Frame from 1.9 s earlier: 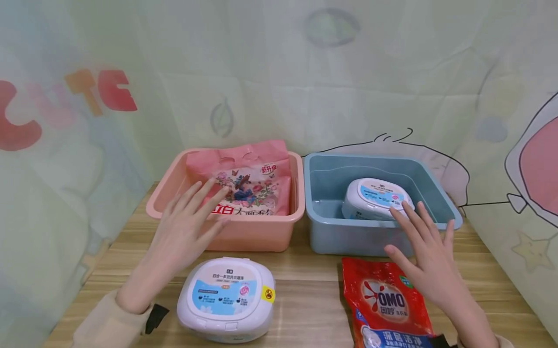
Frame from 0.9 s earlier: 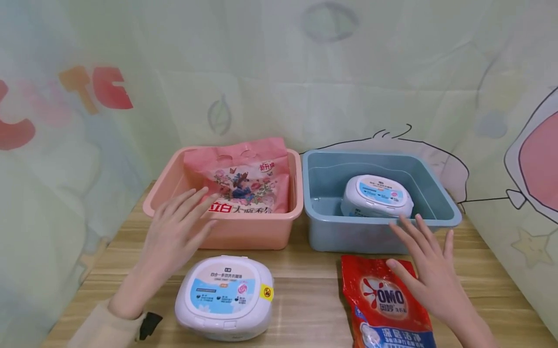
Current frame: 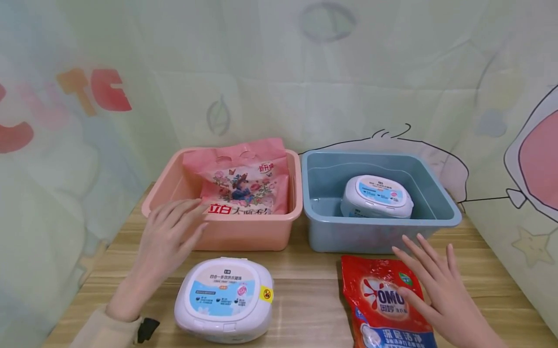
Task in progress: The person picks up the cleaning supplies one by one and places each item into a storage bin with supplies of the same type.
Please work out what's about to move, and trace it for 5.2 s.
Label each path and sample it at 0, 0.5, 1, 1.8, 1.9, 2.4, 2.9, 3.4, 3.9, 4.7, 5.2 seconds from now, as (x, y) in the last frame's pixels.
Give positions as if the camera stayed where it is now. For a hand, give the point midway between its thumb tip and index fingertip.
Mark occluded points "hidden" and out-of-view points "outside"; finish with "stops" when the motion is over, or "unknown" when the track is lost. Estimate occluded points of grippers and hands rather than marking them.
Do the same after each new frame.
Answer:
right hand: (381, 269) (380, 274) (380, 279) (378, 292) (378, 294) (379, 299) (379, 306) (379, 312) (377, 319) (376, 334) (378, 339)

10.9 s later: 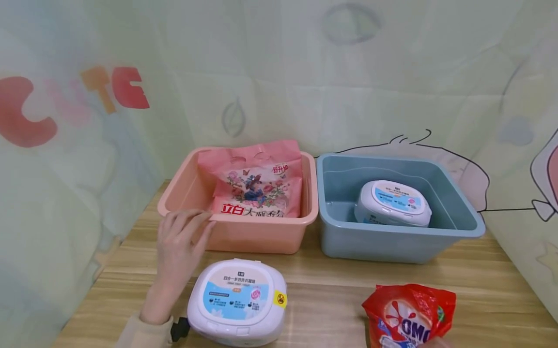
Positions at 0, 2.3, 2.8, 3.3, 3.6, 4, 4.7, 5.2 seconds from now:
red OMO detergent bag: (410, 339) (415, 330) (419, 322) (423, 314) (426, 310) (424, 305) (424, 300) (422, 296)

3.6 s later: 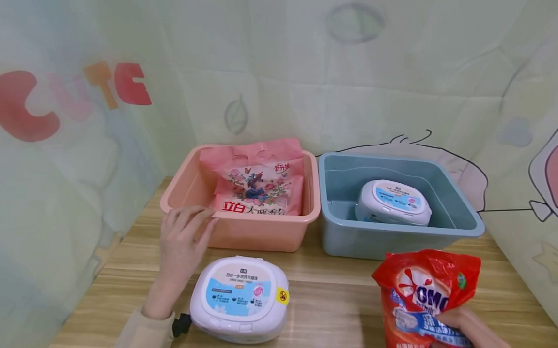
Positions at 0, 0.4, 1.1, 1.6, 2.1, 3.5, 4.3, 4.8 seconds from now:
red OMO detergent bag: (425, 307) (424, 303) (424, 298) (422, 293) (418, 287) (400, 257) (383, 233) (369, 222)
right hand: (419, 330) (416, 329) (417, 324) (416, 323) (413, 318) (397, 287) (381, 259) (368, 246)

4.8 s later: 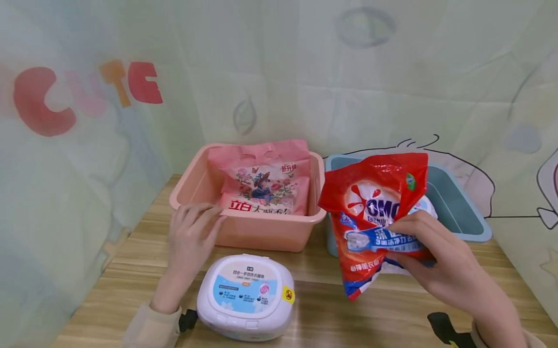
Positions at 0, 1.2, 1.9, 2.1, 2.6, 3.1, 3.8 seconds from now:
red OMO detergent bag: (377, 222) (358, 186) (342, 173) (338, 168) (329, 159) (319, 154) (303, 150)
right hand: (375, 246) (355, 208) (342, 193) (335, 188) (322, 174) (311, 166) (294, 161)

